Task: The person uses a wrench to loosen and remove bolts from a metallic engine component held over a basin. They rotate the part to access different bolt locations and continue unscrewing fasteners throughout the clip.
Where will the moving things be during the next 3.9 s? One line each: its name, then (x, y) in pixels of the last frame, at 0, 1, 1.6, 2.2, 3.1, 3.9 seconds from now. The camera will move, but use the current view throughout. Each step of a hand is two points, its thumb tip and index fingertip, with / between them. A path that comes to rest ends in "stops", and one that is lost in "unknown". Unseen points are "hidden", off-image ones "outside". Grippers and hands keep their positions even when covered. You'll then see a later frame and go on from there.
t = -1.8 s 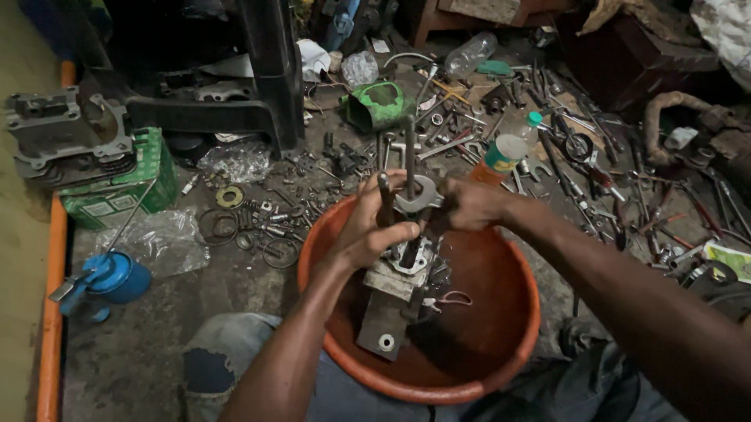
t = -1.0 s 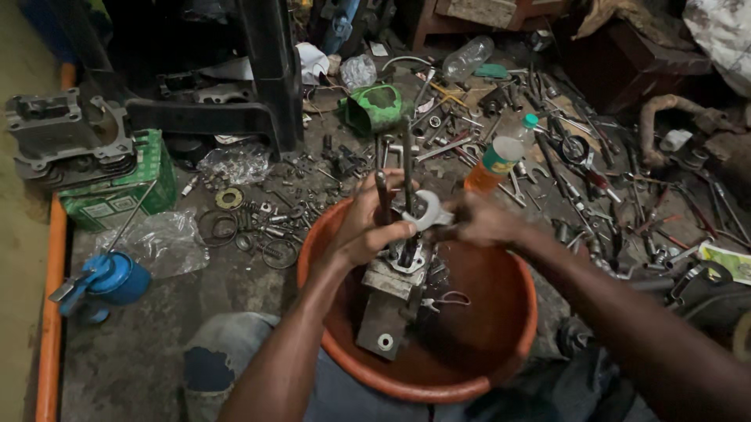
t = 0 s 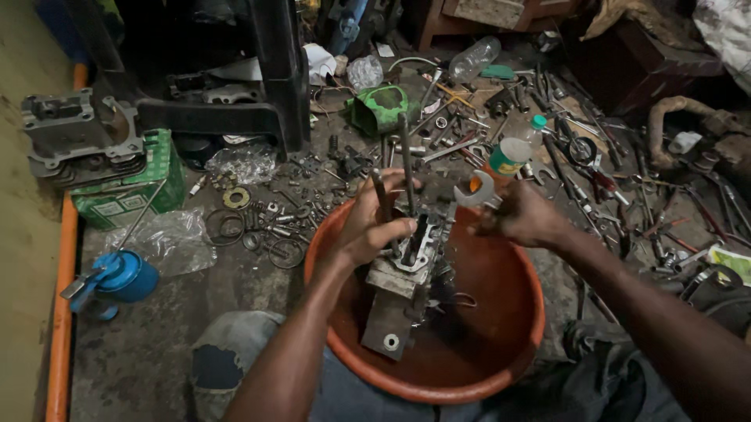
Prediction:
large silver open-end wrench: (488, 198) (444, 235) (469, 201) (462, 196) (476, 221) (462, 210)
metal engine casing with long studs: (402, 271) (405, 268) (406, 270) (404, 269) (414, 257) (408, 255)
left hand: (410, 231)/(416, 188) (417, 231)/(420, 187) (411, 232)/(419, 186) (408, 238)/(419, 184) (414, 225)/(447, 188) (404, 208)/(427, 170)
right hand: (480, 229)/(481, 220) (445, 242)/(458, 255) (472, 206)/(476, 207) (473, 212)/(474, 217) (483, 222)/(483, 224) (469, 213)/(469, 210)

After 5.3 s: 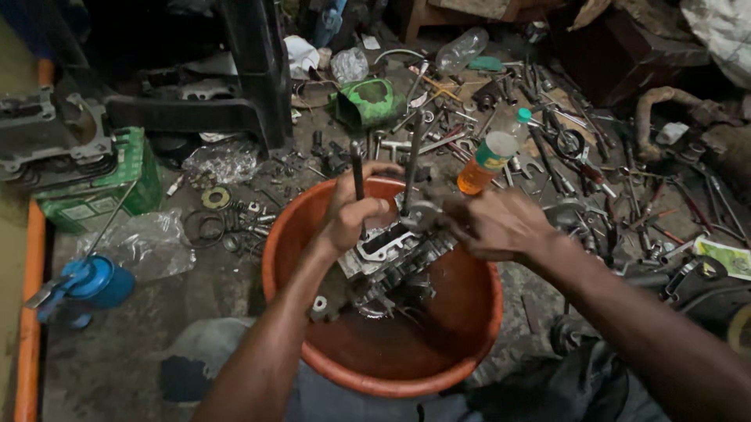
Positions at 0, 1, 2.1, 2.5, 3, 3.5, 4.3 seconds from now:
large silver open-end wrench: (438, 219) (442, 211) (434, 219) (441, 215) (471, 195) (453, 212) (468, 208)
metal engine casing with long studs: (385, 258) (387, 258) (386, 254) (386, 260) (385, 259) (392, 253) (413, 264)
left hand: (378, 206)/(398, 173) (377, 208)/(395, 175) (376, 206)/(403, 169) (379, 205)/(403, 170) (365, 213)/(396, 173) (387, 210)/(421, 175) (443, 217)/(462, 177)
right hand: (448, 222)/(449, 225) (456, 218)/(468, 229) (444, 224)/(444, 212) (446, 222)/(462, 231) (486, 200)/(487, 201) (464, 234)/(454, 209) (478, 227)/(476, 214)

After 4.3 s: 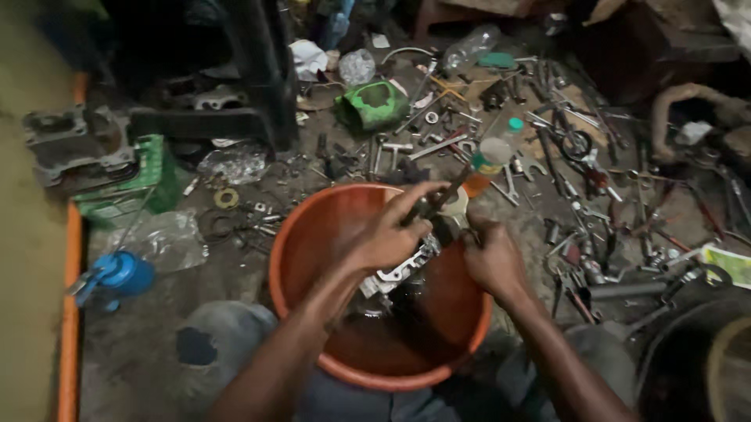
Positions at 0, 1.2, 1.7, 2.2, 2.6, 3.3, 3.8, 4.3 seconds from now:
large silver open-end wrench: (460, 216) (445, 231) (440, 231) (441, 222) (438, 224) (458, 225) (461, 225) (449, 235)
metal engine casing with long studs: (397, 270) (409, 286) stops
left hand: (427, 228)/(446, 191) (416, 281)/(424, 198) (410, 283)/(418, 187) (410, 278)/(413, 179) (409, 277)/(423, 196) (398, 268)/(407, 206) (400, 256)/(408, 220) (399, 257)/(409, 222)
right hand: (467, 235)/(468, 221) (457, 243)/(455, 239) (456, 250)/(445, 230) (455, 233)/(455, 233) (448, 239)/(444, 230) (462, 245)/(462, 241) (468, 239)/(466, 225) (460, 252)/(456, 235)

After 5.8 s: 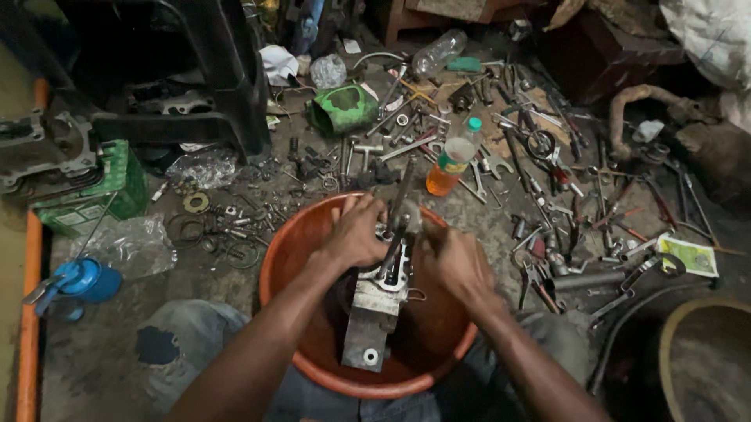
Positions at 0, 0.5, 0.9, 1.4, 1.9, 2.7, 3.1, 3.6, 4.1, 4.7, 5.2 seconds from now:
large silver open-end wrench: (418, 229) (428, 221) (432, 219) (418, 230) (428, 235) (422, 235) (443, 207) (412, 228) (423, 216) (432, 223) (411, 227)
left hand: (403, 249)/(381, 223) (391, 250)/(377, 222) (391, 249)/(381, 207) (391, 251)/(377, 212) (393, 253)/(379, 209) (394, 250)/(379, 203) (393, 252)/(380, 213) (393, 253)/(381, 210) (393, 252)/(377, 220) (393, 252)/(379, 215) (393, 251)/(381, 212)
right hand: (426, 242)/(423, 224) (431, 235)/(431, 220) (438, 245)/(437, 233) (434, 238)/(432, 230) (438, 245)/(438, 233) (426, 241)/(430, 233) (429, 227)/(435, 206) (406, 245)/(409, 238) (427, 236)/(429, 213) (426, 246)/(427, 233) (413, 246)/(409, 231)

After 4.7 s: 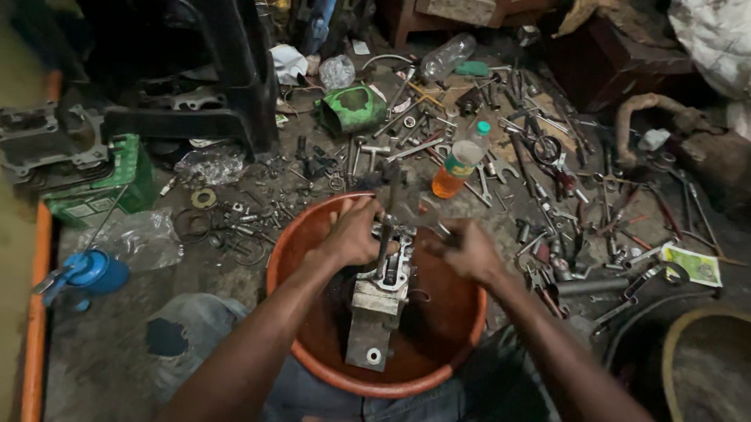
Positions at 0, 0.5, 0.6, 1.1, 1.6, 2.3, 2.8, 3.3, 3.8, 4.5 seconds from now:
large silver open-end wrench: (434, 224) (414, 228) (413, 226) (414, 223) (447, 220) (431, 219) (424, 218) (435, 200) (411, 216) (458, 198)
right hand: (428, 246)/(429, 234) (416, 247)/(412, 232) (420, 248)/(413, 230) (416, 236)/(413, 222) (445, 227)/(453, 216) (430, 227)/(434, 231) (426, 220)/(429, 223) (418, 229)/(426, 216) (403, 235)/(407, 225) (453, 215)/(457, 208)

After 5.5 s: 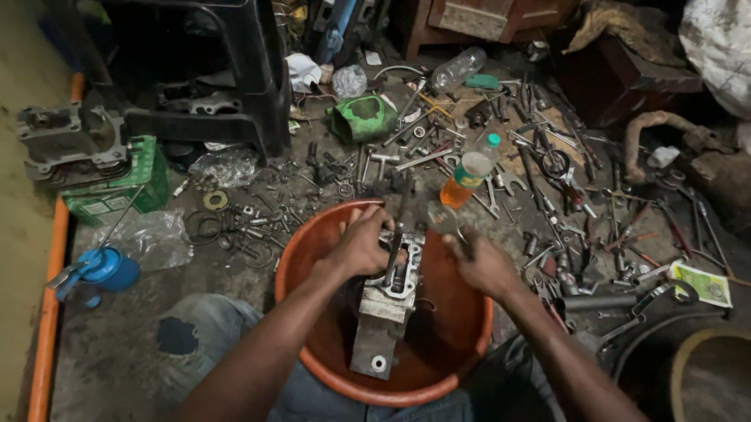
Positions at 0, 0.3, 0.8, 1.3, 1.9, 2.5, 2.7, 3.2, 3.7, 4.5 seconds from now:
large silver open-end wrench: (454, 230) (432, 239) (431, 235) (418, 223) (409, 225) (470, 230) (436, 225) (422, 236) (424, 240) (449, 226)
left hand: (401, 260)/(388, 228) (402, 259)/(389, 227) (401, 258)/(388, 228) (399, 263)/(392, 222) (405, 256)/(394, 217) (400, 258)/(387, 227) (401, 259)/(388, 226) (380, 263)/(387, 225) (378, 256)/(385, 225) (375, 259)/(387, 224)
right hand: (450, 239)/(460, 229) (444, 248)/(442, 240) (442, 245)/(443, 229) (411, 246)/(417, 232) (408, 245)/(421, 241) (461, 252)/(461, 235) (443, 236)/(444, 227) (432, 236)/(430, 230) (451, 258)/(441, 245) (459, 238)/(458, 235)

